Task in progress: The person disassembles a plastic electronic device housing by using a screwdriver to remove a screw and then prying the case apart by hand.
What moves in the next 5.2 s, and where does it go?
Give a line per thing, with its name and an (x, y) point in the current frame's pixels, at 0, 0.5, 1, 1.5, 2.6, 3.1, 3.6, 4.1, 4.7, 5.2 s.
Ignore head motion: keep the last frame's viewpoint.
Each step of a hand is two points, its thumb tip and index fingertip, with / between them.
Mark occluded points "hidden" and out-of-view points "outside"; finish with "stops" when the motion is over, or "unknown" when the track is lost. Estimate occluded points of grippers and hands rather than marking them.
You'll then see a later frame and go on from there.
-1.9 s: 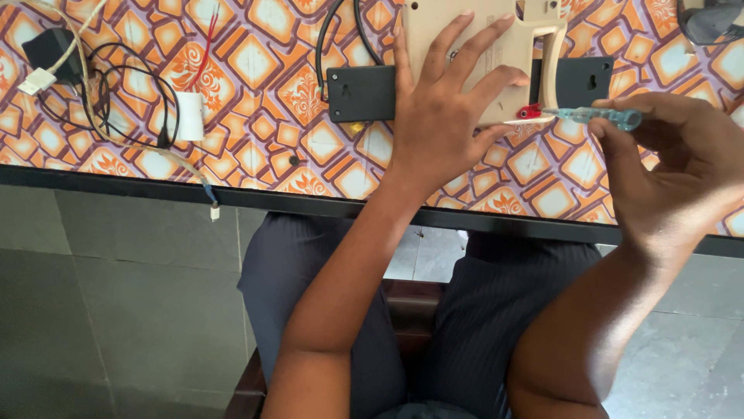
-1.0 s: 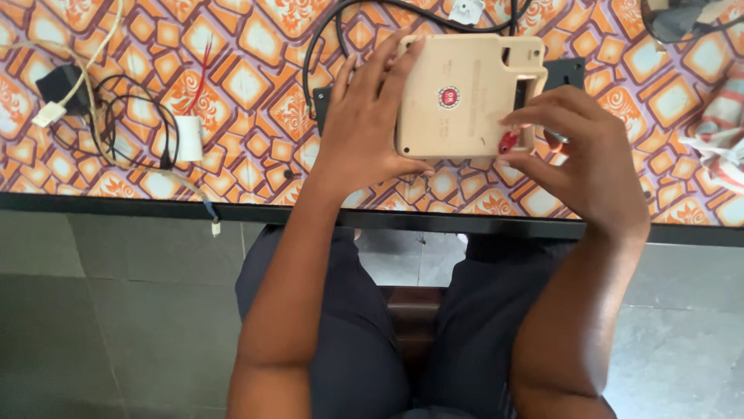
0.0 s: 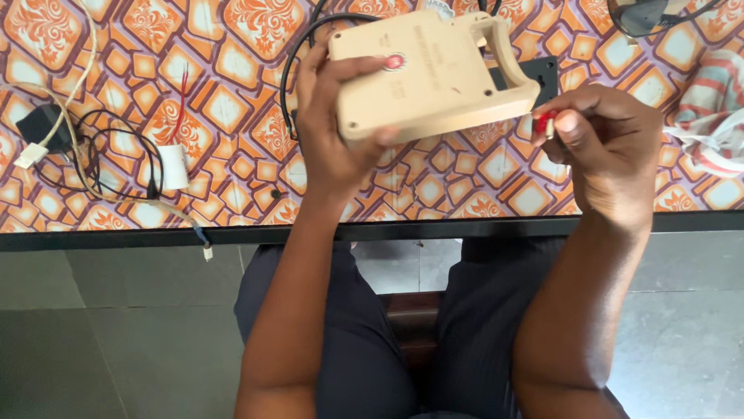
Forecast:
beige plastic housing: (428, 76) (430, 74) (447, 89) (440, 90) (440, 110) (437, 109) (435, 109) (442, 99) (469, 85) (485, 132)
translucent blue screwdriver: (567, 121) (574, 112) (571, 101) (614, 87) (648, 93) (639, 121) (571, 138) (568, 120) (601, 112) (616, 120)
small red plastic piece: (545, 121) (544, 122) (537, 99) (580, 74) (613, 86) (602, 113) (600, 92) stops
left hand: (399, 133)/(374, 67) (301, 87)/(377, 91) (385, 92)/(392, 137) (386, 90)/(391, 137) (359, 87)/(387, 85) (363, 85)/(384, 86) (363, 86)/(384, 92) (356, 89)/(377, 78) (381, 107)/(370, 97) (435, 145)/(435, 130)
right hand: (563, 115)/(548, 119) (553, 127)/(553, 112) (551, 108)/(554, 96) (585, 79)/(601, 73) (616, 103)/(626, 92) (609, 118)/(618, 107) (515, 134)/(521, 124) (541, 112)/(546, 114) (554, 91)/(571, 97) (572, 101)/(595, 115)

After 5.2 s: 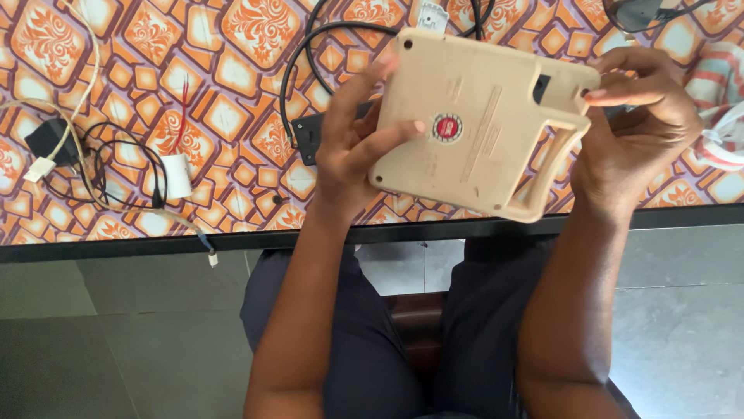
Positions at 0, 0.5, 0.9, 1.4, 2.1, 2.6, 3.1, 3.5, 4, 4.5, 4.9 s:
beige plastic housing: (479, 125) (475, 128) (421, 139) (419, 143) (415, 137) stops
translucent blue screwdriver: (616, 107) (598, 100) (531, 106) (520, 101) (524, 102) (521, 103) (517, 106) (511, 108) (519, 104) stops
black power strip: (425, 111) (425, 111) (425, 111) (429, 109) (428, 99) stops
left hand: (428, 140)/(424, 126) (432, 227)/(425, 87) (408, 204)/(340, 52) (463, 165)/(443, 93) (465, 154)/(461, 83) stops
right hand: (570, 89)/(595, 103) (567, 91)/(578, 90) (496, 109)/(501, 98) (490, 98)/(501, 73) (523, 101)/(550, 85) (520, 105)/(546, 87) (517, 108)/(539, 93) (505, 116)/(532, 107) (492, 105)/(527, 85) (509, 109)/(535, 69) (534, 105)/(534, 90)

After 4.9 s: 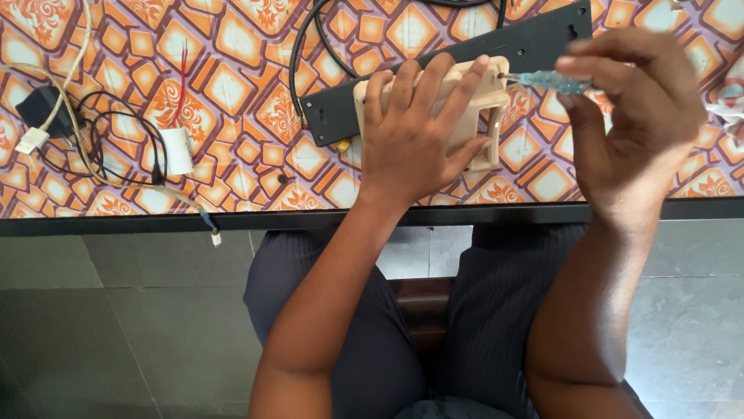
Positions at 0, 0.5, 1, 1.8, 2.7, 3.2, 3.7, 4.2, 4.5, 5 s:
translucent blue screwdriver: (546, 80) (539, 86) (536, 85) (553, 79) (550, 78) (549, 79) (543, 73) (546, 78) (525, 77) (548, 74)
right hand: (566, 86)/(569, 70) (534, 95)/(558, 71) (549, 96)/(558, 76) (561, 90)/(592, 67) (566, 93)/(580, 70) (552, 91)/(584, 75) (566, 90)/(561, 66) (551, 86)/(571, 66) (556, 90)/(542, 80) (575, 89)/(584, 78)

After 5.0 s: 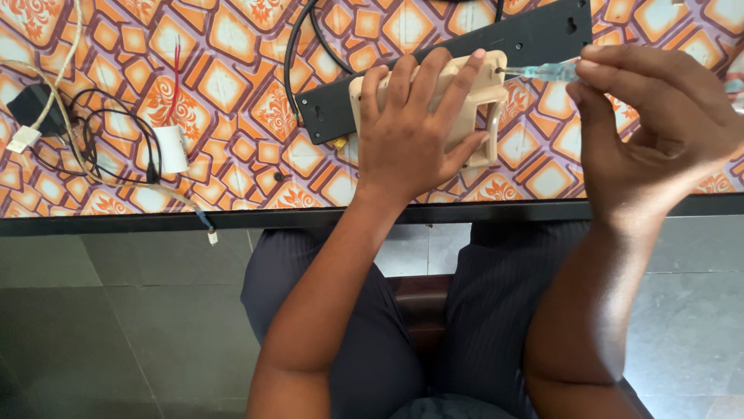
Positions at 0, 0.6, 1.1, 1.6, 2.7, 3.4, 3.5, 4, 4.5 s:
translucent blue screwdriver: (549, 72) (556, 68) (554, 70) (570, 62) (556, 73) (565, 64) (559, 57) (569, 56) (552, 67)
left hand: (483, 133)/(477, 54) (481, 133)/(475, 53) (482, 132)/(477, 53) (487, 130)/(486, 47) (494, 131)/(495, 53) stops
right hand: (575, 87)/(584, 76) (551, 86)/(546, 72) (563, 91)/(571, 55) (577, 62)/(620, 20) (539, 78)/(574, 53) (556, 59)/(596, 22) (555, 56)/(595, 19) (580, 64)/(601, 24) (551, 59)/(576, 38)

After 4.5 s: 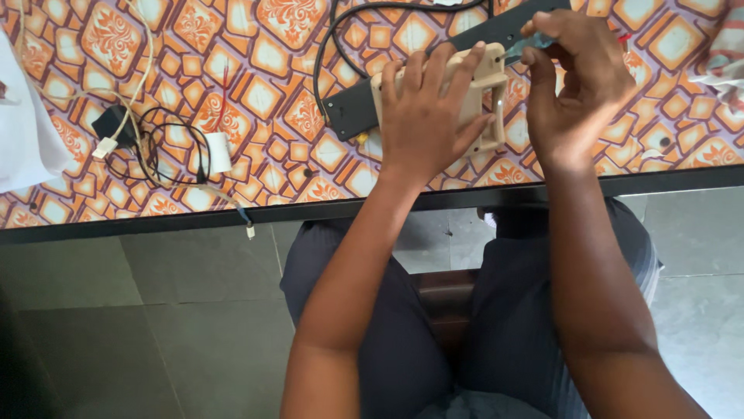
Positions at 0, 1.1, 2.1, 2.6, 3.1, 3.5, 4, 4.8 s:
translucent blue screwdriver: (529, 45) (543, 43) (529, 70) (529, 70) (529, 71) (522, 66) (521, 55) (526, 57)
left hand: (491, 114)/(480, 43) (490, 112)/(477, 43) (482, 118)/(466, 54) stops
right hand: (528, 41)/(543, 17) (551, 43)/(571, 19) (534, 76)/(566, 57) (534, 80)/(565, 62) (531, 86)/(561, 66) (528, 78)/(541, 57) (511, 79)/(534, 43) (527, 74)/(556, 42)

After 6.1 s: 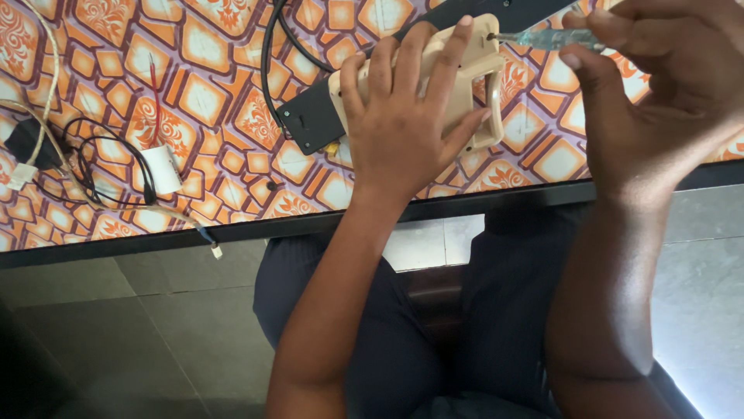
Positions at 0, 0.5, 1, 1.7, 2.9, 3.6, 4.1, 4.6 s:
translucent blue screwdriver: (551, 38) (547, 31) (551, 39) (545, 32) (512, 52) (535, 54) (517, 62) (546, 53)
left hand: (487, 104)/(463, 24) (489, 114)/(463, 23) (486, 121)/(495, 36) (486, 124)/(487, 40) (474, 129)/(469, 23) (515, 59)/(518, 34) (507, 62)/(517, 29) (530, 59)/outside
right hand: (573, 61)/(600, 41) (603, 51)/(589, 28) (572, 55)/(587, 28) (578, 66)/(591, 27) (573, 67)/(538, 63) (553, 70)/(554, 54) (508, 78)/(550, 66) (537, 87)/(571, 49)

